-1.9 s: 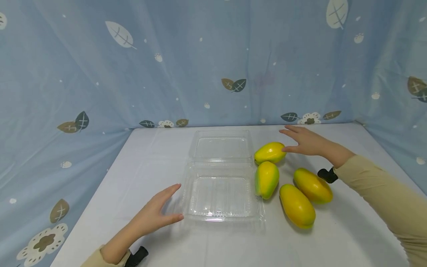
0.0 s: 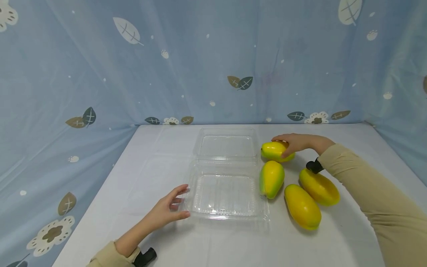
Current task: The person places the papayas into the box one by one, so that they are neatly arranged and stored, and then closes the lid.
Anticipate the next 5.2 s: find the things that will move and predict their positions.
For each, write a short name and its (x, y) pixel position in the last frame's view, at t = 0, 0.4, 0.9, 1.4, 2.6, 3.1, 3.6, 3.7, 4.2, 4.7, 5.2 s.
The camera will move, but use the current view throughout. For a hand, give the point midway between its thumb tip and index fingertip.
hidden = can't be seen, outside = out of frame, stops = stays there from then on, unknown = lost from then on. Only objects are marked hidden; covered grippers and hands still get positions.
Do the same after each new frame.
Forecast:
yellow papaya: (278, 152) (280, 150) (283, 145) (284, 138) (260, 135) (248, 140) (232, 148) (230, 149) (220, 158) (217, 163) (215, 169)
right hand: (276, 149) (278, 147) (282, 141) (284, 134) (261, 132) (247, 137) (232, 146) (229, 148) (220, 156) (216, 162) (215, 168)

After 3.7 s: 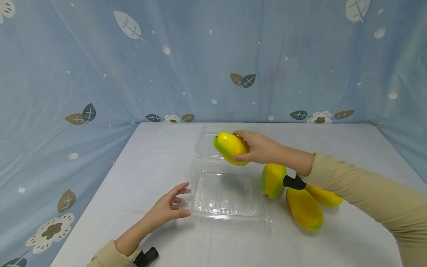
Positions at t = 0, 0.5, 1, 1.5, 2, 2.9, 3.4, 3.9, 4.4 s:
yellow papaya: (232, 148) (222, 157) (219, 162) (217, 169) (217, 178) (209, 173) stops
right hand: (231, 147) (222, 156) (218, 161) (216, 167) (212, 171) (211, 175) (208, 174) (209, 175) (214, 169)

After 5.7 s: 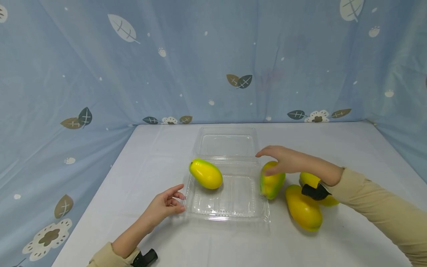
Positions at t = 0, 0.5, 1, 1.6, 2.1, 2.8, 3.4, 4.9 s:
yellow papaya with green stripe: (272, 180) (272, 180) (274, 180) (278, 182) (279, 179) (283, 168) (266, 159) (238, 160)
right hand: (259, 166) (269, 171) (272, 175) (276, 180) (278, 178) (283, 166) (267, 157) (240, 161)

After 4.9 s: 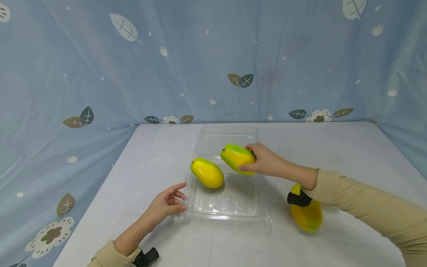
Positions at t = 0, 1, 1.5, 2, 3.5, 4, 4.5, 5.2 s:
yellow papaya with green stripe: (240, 159) (238, 173) (239, 175) stops
right hand: (241, 161) (241, 175) (241, 178) (242, 175) (280, 165) (292, 179) (300, 193) (296, 203)

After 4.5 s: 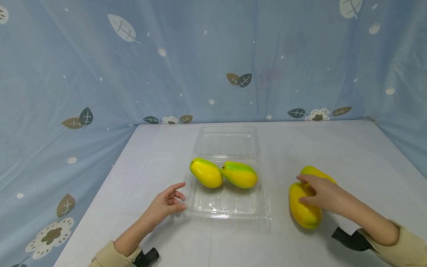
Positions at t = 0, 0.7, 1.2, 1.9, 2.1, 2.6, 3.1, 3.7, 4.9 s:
yellow papaya: (305, 206) (301, 208) (301, 211) (299, 198) (297, 194) (287, 182) (269, 177) (248, 174) (214, 181)
right hand: (299, 192) (294, 201) (295, 206) (293, 193) (292, 188) (283, 177) (266, 172) (247, 171) (212, 180)

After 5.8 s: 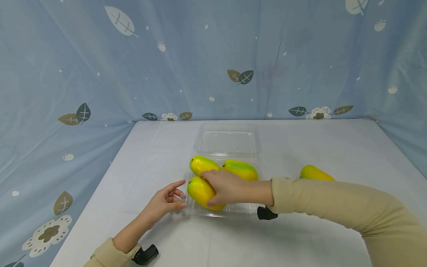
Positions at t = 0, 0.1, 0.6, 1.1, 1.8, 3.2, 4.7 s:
yellow papaya: (317, 175) (317, 175) (317, 175) (317, 175) (317, 175) (317, 175) (319, 188)
right hand: (201, 192) (201, 193) (199, 196) (200, 196) (209, 181) (313, 165) (321, 187)

